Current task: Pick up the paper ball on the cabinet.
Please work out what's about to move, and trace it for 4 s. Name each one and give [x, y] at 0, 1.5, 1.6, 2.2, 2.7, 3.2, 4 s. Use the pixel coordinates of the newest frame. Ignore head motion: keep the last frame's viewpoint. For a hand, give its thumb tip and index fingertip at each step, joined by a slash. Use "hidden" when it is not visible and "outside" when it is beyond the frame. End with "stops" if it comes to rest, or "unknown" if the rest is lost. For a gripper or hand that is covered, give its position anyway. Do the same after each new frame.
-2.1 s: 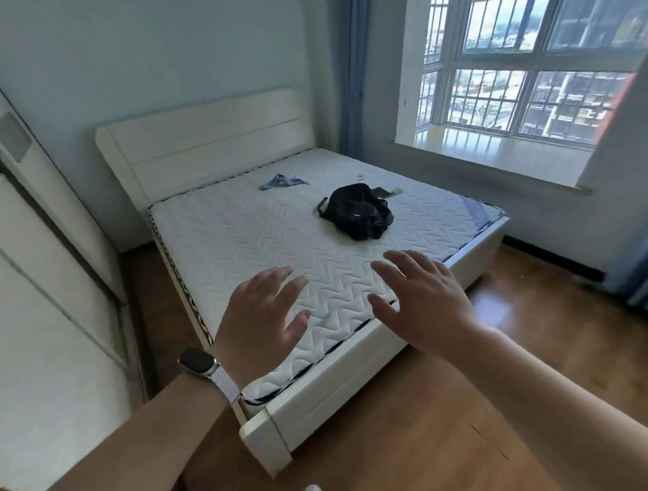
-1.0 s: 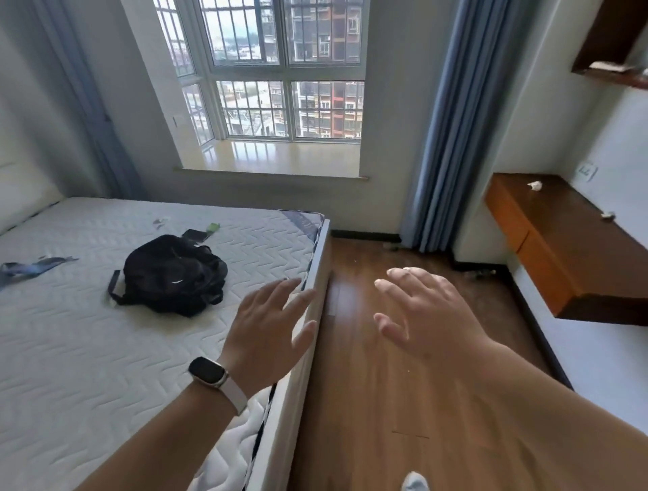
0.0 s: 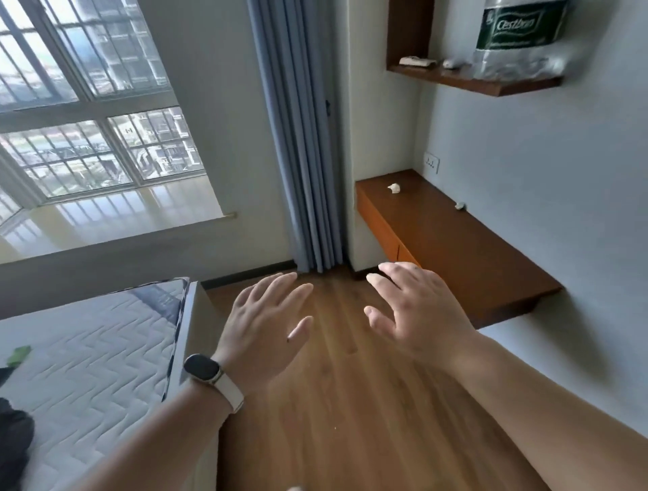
left hand: [307, 318]/[304, 288] [328, 177]/[332, 171] [339, 170]/[342, 163] [379, 157]/[384, 150] [390, 166]/[395, 161] [392, 181]/[398, 178] [396, 190]/[404, 188]
right hand: [371, 308]/[377, 283] [360, 174]/[369, 173] [368, 169]/[377, 167] [398, 160]/[405, 158] [404, 164]/[413, 164] [418, 187]/[429, 188] [454, 209]/[461, 205]

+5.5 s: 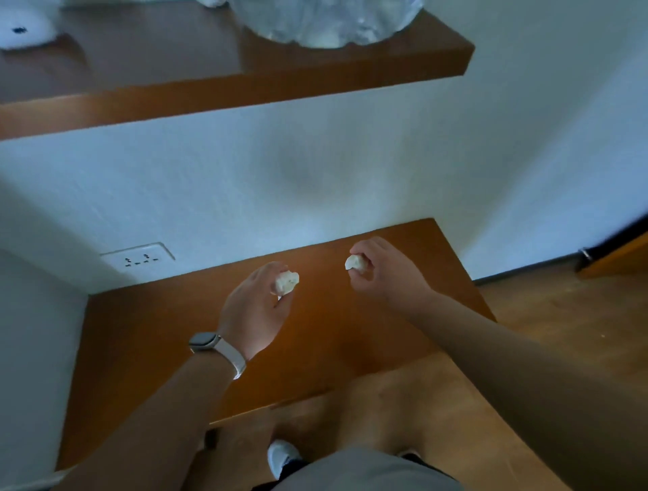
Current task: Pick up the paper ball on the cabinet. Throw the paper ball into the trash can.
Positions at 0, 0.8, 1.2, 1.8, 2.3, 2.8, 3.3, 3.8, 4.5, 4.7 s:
larger crumpled white paper ball: [287, 282] [636, 274] outside outside outside outside outside outside outside outside
smaller white paper ball: [355, 263] outside outside outside outside outside outside outside outside outside
left hand: [291, 291]/[286, 267] [642, 284]/[645, 263] outside outside outside outside outside outside outside outside
right hand: [352, 271]/[352, 253] outside outside outside outside outside outside outside outside outside

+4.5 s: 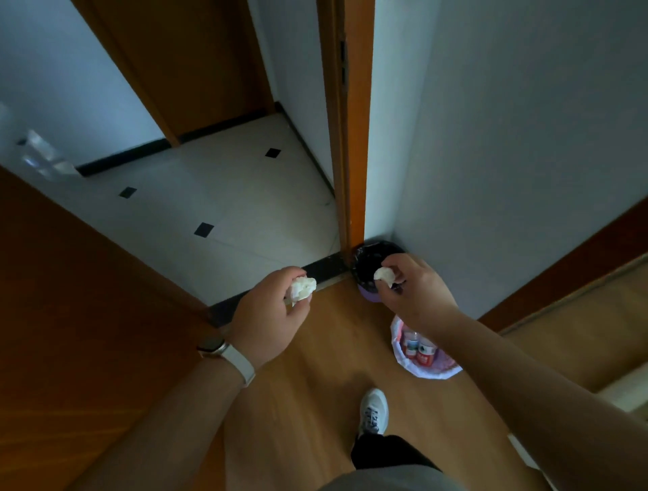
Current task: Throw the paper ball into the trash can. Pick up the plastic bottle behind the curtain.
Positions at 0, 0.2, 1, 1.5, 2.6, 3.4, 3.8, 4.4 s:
larger crumpled white paper ball: [301, 289] [326, 242] [355, 204] [367, 245] hidden hidden hidden hidden
smaller white paper ball: [385, 276] [406, 238] [401, 222] [392, 258] hidden hidden hidden hidden
left hand: [309, 298]/[305, 274] [331, 253]/[328, 234] [355, 207]/[360, 202] [367, 247]/[370, 244] [380, 226]/[387, 219] [426, 163]/[445, 156] [479, 233]/[512, 222] outside
right hand: [382, 282]/[383, 270] [402, 245]/[404, 232] [398, 223]/[402, 220] [390, 257]/[394, 255] [394, 234]/[403, 233] [453, 172]/[479, 168] [512, 269]/[554, 270] unknown

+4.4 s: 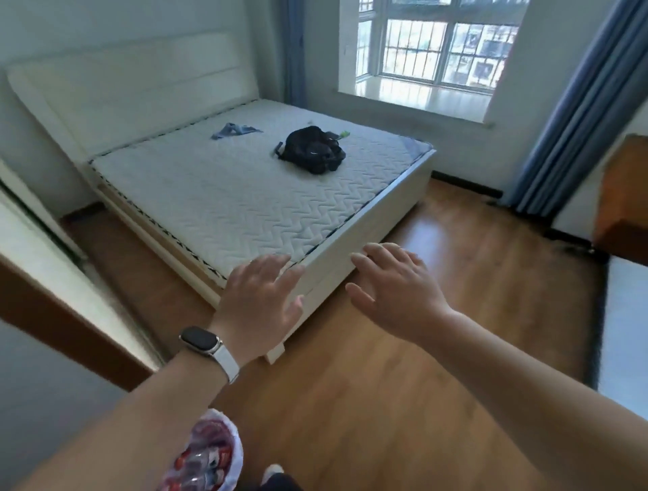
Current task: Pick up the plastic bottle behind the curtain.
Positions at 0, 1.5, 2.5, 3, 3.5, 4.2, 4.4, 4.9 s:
left hand: [297, 299]/[295, 272] [404, 143]/[409, 133] [497, 115]/[502, 109] [507, 100]/[514, 92] [532, 98]/[535, 96] [552, 103]/[559, 99] [549, 106]/[554, 105] [537, 118]/[541, 119]
right hand: [352, 289]/[358, 260] [437, 146]/[448, 143] [527, 120]/[535, 124] [534, 98]/[543, 101] [552, 103]/[558, 108] [580, 102]/[584, 108] [578, 104]/[582, 110] [564, 111]/[569, 115]

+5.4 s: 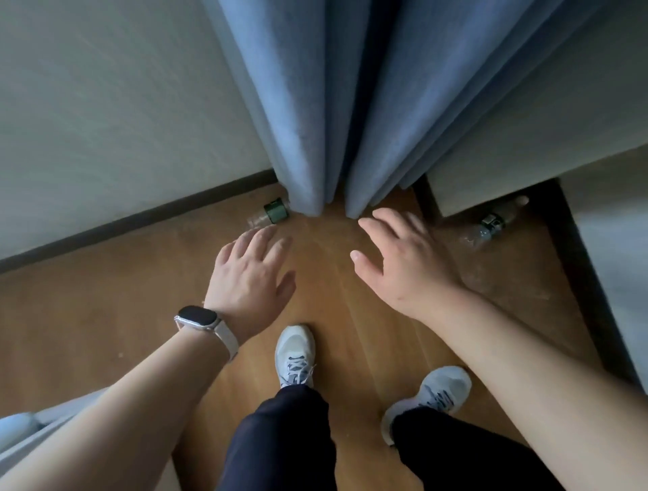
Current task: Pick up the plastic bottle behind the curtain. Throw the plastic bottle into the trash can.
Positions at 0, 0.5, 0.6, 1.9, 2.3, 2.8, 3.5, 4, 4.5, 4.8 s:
clear plastic bottle with green label: [274, 212] [274, 212] [274, 212] [409, 240] [412, 233] [421, 238] [485, 232] hidden hidden hidden
clear plastic bottle with green barcode label: [493, 224] [493, 224] [493, 224] [493, 224] [492, 220] [496, 228] [591, 261] hidden hidden hidden
left hand: [288, 278]/[285, 241] [286, 234]/[279, 212] [283, 229]/[277, 205] [408, 255]/[408, 232] [412, 252]/[413, 228] [423, 261]/[422, 236] [519, 308]/[500, 241] unknown
right hand: [356, 250]/[365, 225] [333, 231]/[335, 211] [335, 230]/[337, 211] [461, 251]/[476, 239] [476, 223]/[504, 226] [474, 239]/[499, 235] [559, 334]/[613, 292] unknown

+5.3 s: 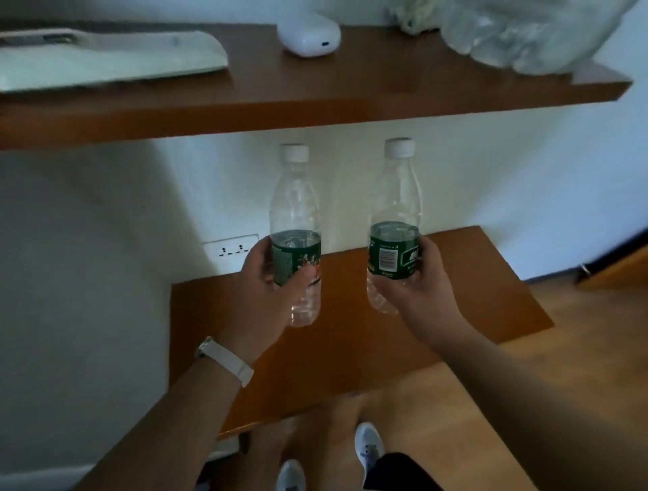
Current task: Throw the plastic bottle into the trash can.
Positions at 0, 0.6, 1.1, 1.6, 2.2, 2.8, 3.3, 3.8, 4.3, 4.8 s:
clear plastic bottle with green label: [296, 238] [521, 253] outside outside outside outside outside outside outside outside
clear plastic bottle with green barcode label: [394, 229] outside outside outside outside outside outside outside outside outside
left hand: [310, 268]/[289, 238] [528, 284]/[514, 248] outside outside outside outside outside outside outside outside
right hand: [372, 278]/[402, 232] [591, 321]/[644, 289] outside outside outside outside outside outside outside outside

